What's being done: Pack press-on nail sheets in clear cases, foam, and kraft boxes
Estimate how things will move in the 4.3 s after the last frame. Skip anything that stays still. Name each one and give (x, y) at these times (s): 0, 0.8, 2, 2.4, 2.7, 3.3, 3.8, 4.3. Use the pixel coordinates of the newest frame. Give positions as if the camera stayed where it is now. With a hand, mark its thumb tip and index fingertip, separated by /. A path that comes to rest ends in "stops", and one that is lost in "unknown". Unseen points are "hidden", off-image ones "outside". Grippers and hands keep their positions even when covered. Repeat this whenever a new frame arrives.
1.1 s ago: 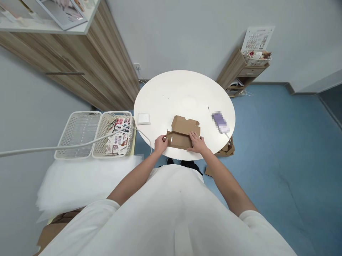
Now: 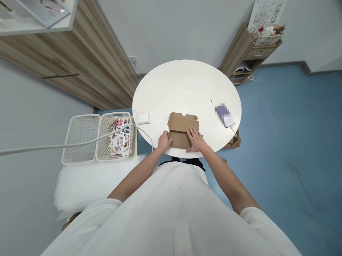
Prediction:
kraft cardboard mailer box: (183, 132) (185, 132) (191, 130) (190, 128) (193, 123) (192, 122) (196, 118) (195, 117)
left hand: (169, 139)/(169, 134) (176, 149)/(174, 129) (186, 148)/(179, 129) (184, 141)/(180, 135) (189, 138)/(183, 129) (190, 139)/(181, 129) (164, 129)/(154, 124) (141, 120)/(138, 118)
right hand: (186, 152)/(187, 130) (202, 138)/(207, 134) (199, 138)/(202, 138) (203, 138)/(203, 135) (206, 134)/(206, 130) (205, 136)/(205, 130) (187, 127)/(186, 122) (149, 117)/(152, 118)

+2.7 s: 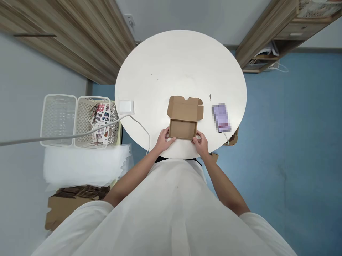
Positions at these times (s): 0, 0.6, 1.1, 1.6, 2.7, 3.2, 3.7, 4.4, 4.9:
kraft cardboard mailer box: (184, 120) (184, 119) (185, 118) (185, 116) (185, 116) (185, 116) (185, 116) (185, 117) (183, 112)
white foam-wrapped packet: (126, 107) (126, 107) (126, 107) (122, 106) (163, 117) (184, 128) (183, 127) (188, 118) (188, 118)
left hand: (175, 138)/(170, 127) (176, 139)/(168, 126) (146, 125)/(136, 117) (124, 109)/(122, 105) (164, 125)/(160, 114) (178, 140)/(181, 131) (178, 139)/(181, 135) (164, 103)/(170, 111) (159, 103)/(171, 105)
right hand: (194, 138)/(196, 131) (192, 139)/(195, 131) (169, 131)/(172, 122) (133, 107)/(138, 107) (174, 122)/(176, 118) (189, 133)/(186, 130) (189, 132)/(186, 131) (205, 105)/(199, 114) (209, 101)/(196, 105)

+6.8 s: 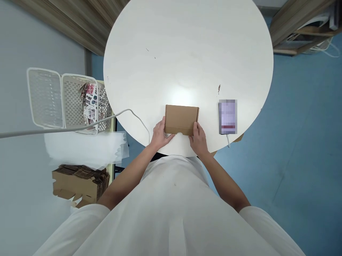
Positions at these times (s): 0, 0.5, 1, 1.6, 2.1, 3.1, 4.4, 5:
kraft cardboard mailer box: (181, 119) (182, 125) (182, 125) (182, 125) (180, 126) stops
left hand: (175, 135)/(165, 116) (170, 126)/(169, 117) (171, 124)/(168, 116) (166, 125)/(168, 117) (162, 127)/(167, 119) (162, 125)/(163, 119) (169, 136)/(161, 124) (168, 135)/(165, 120)
right hand: (191, 136)/(194, 122) (200, 128)/(197, 118) (197, 128)/(198, 120) (196, 126)/(197, 119) (196, 129)/(196, 119) (195, 128)/(194, 120) (179, 141)/(189, 127) (184, 140)/(195, 129)

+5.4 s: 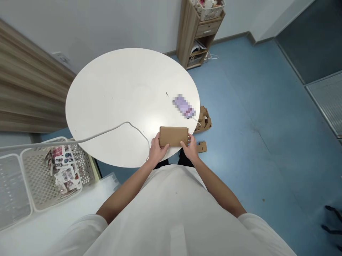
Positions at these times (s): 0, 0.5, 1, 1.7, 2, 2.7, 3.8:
kraft cardboard mailer box: (174, 137) (223, 128) (231, 111) hidden hidden hidden hidden
left hand: (168, 145)/(159, 132) (217, 134)/(210, 120) (227, 120)/(218, 110) (185, 135)/(180, 131) (149, 164)/(144, 159) (97, 207)/(92, 203) (79, 177)/(78, 174)
right hand: (182, 143)/(187, 134) (230, 135)/(234, 130) (235, 120)/(240, 117) (199, 129)/(196, 119) (165, 155)/(159, 148) (103, 191)/(100, 189) (81, 175)/(76, 173)

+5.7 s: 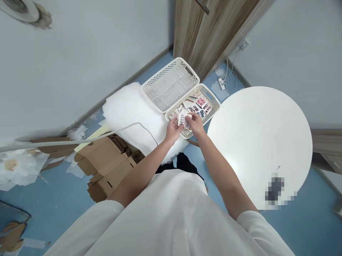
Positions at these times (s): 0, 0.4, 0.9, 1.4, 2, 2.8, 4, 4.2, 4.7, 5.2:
purple press-on nail sheet: (183, 120) (196, 128) (236, 162) (260, 182) (254, 175) (219, 150) (215, 136) (217, 132) stops
left hand: (184, 125)/(178, 118) (193, 128)/(191, 127) (232, 158)/(230, 151) (255, 178)/(249, 170) (251, 172)/(246, 167) (213, 154)/(215, 141) (210, 145)/(211, 136) (213, 141)/(212, 132) (213, 139)/(212, 130) (213, 144)/(213, 133)
right hand: (187, 116)/(188, 115) (202, 126)/(205, 123) (245, 166)/(243, 163) (268, 188)/(263, 185) (264, 181)/(259, 176) (219, 156)/(225, 147) (207, 147)/(210, 140) (208, 144)/(211, 136) (209, 142)/(213, 135) (214, 148)/(219, 138)

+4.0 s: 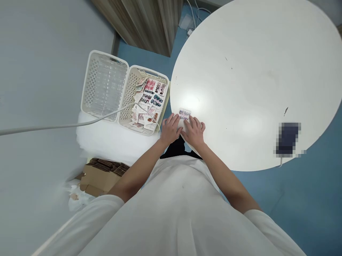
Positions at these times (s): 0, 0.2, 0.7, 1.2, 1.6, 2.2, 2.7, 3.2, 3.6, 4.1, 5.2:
purple press-on nail sheet: (184, 115) (184, 109) stops
left hand: (183, 128)/(182, 117) (183, 122)/(181, 112) (182, 120)/(180, 109) (184, 126)/(180, 113) (182, 146)/(176, 135) (159, 162)/(155, 154) (135, 166)/(133, 158) (120, 139)/(117, 132) (116, 119)/(113, 113) (115, 116)/(111, 107) (114, 117)/(106, 109)
right hand: (182, 131)/(184, 121) (182, 126)/(184, 116) (181, 125)/(184, 114) (188, 129)/(190, 115) (203, 147)/(205, 133) (177, 156)/(169, 146) (158, 161)/(155, 150) (126, 128)/(125, 123) (120, 114)/(117, 109) (118, 113)/(118, 107) (108, 109)/(110, 103)

